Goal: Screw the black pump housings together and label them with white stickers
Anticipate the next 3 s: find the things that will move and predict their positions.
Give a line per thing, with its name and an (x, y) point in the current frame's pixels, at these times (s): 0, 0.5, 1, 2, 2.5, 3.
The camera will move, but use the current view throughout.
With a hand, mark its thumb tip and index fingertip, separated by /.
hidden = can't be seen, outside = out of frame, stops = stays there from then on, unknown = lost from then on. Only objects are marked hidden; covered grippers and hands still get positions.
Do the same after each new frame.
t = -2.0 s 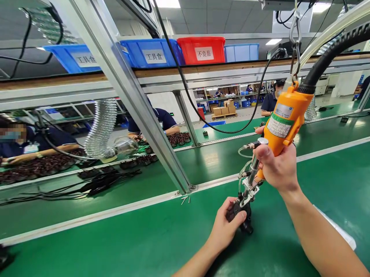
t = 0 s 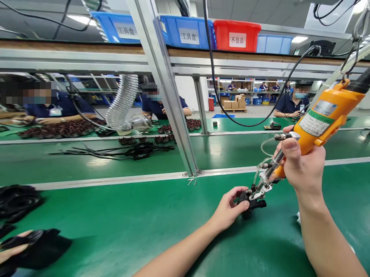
orange electric screwdriver: (311, 129) (285, 137) (331, 132) (314, 129) (277, 134) (335, 128)
left hand: (250, 203)/(249, 191) (251, 203)/(251, 190) (245, 200)/(239, 194) (249, 204)/(245, 183) (249, 205)/(248, 185) (247, 205)/(236, 193)
right hand: (283, 138)/(286, 134) (256, 146)/(269, 144) (296, 134)/(304, 133) (286, 139)/(288, 134) (251, 145)/(263, 140) (298, 136)/(305, 132)

